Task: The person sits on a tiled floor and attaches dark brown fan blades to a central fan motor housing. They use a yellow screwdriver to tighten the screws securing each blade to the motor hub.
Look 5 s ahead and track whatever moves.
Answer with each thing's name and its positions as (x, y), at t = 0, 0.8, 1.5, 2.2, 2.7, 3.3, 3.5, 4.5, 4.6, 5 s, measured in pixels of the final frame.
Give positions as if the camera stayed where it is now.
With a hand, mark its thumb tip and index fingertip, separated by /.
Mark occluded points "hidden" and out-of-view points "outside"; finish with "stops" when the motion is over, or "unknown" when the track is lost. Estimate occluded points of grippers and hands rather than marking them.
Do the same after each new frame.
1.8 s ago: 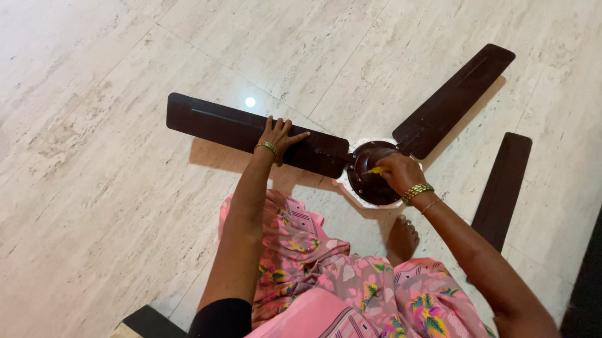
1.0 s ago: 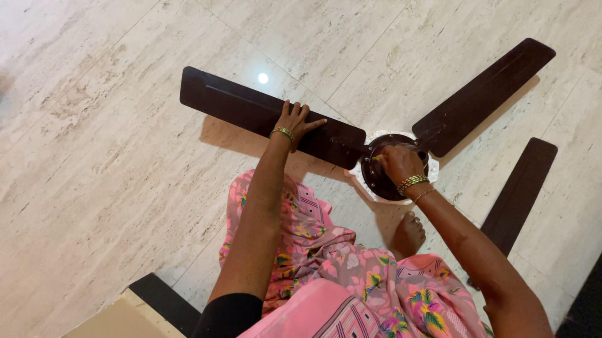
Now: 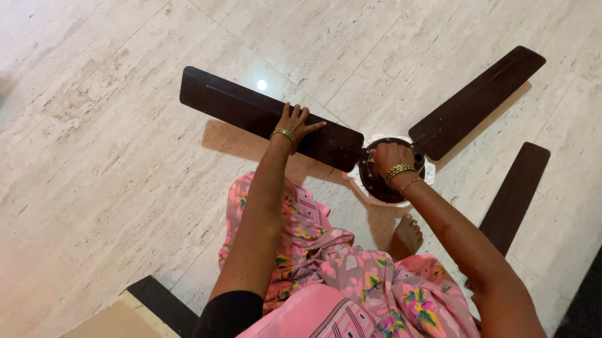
right hand: (372, 154)/(384, 161) (373, 162)/(384, 162) (372, 165)/(381, 166) (376, 169)/(382, 173) (374, 162)/(381, 167) (373, 163)/(378, 167) (374, 169)/(385, 171) (375, 169)/(380, 172) (374, 163)/(380, 167) (375, 161)/(387, 166)

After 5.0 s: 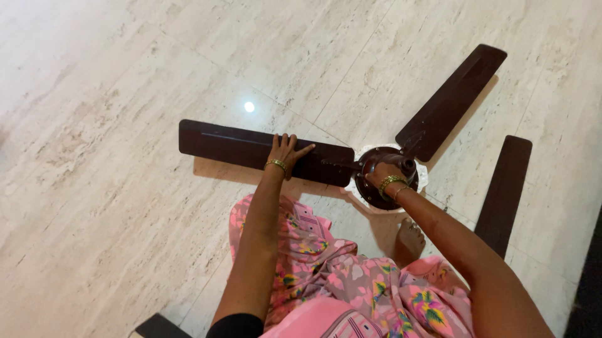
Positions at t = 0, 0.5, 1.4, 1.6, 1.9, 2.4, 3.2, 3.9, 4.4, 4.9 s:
right hand: (365, 175)/(377, 177) (374, 167)/(381, 167) (375, 166)/(379, 168) (374, 167)/(379, 168) (374, 166)/(377, 170) (366, 173)/(376, 161) (369, 160)/(373, 160) (366, 164)/(370, 158) (365, 163)/(365, 157) (368, 159)/(371, 154)

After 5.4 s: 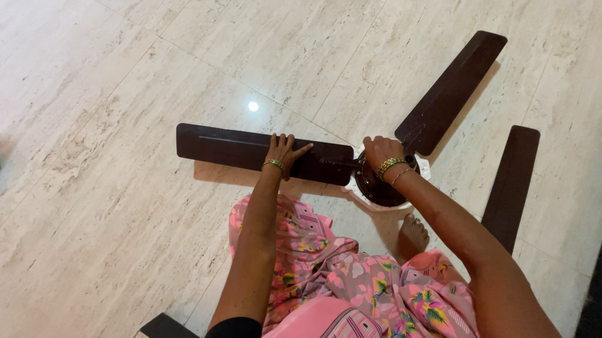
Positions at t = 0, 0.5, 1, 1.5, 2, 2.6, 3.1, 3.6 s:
yellow screwdriver: hidden (367, 158) (366, 157) (365, 157) hidden hidden (369, 161) (392, 154)
dark brown ceiling fan with two blades: (385, 175) (383, 174) (383, 174) (383, 173) (384, 173) (385, 172) (385, 173) (375, 163)
left hand: (285, 181)/(312, 143) (284, 181)/(312, 142) (285, 180)/(312, 142) (284, 181)/(312, 142) (284, 180)/(312, 142) (285, 179)/(312, 141) (286, 173)/(314, 136) (288, 156)/(306, 124)
right hand: (368, 152)/(373, 148) (370, 160)/(378, 155) (366, 155)/(374, 153) (365, 154)/(374, 155) (367, 152)/(376, 156) (363, 151)/(367, 155) (368, 161)/(380, 165) (393, 160)/(399, 161)

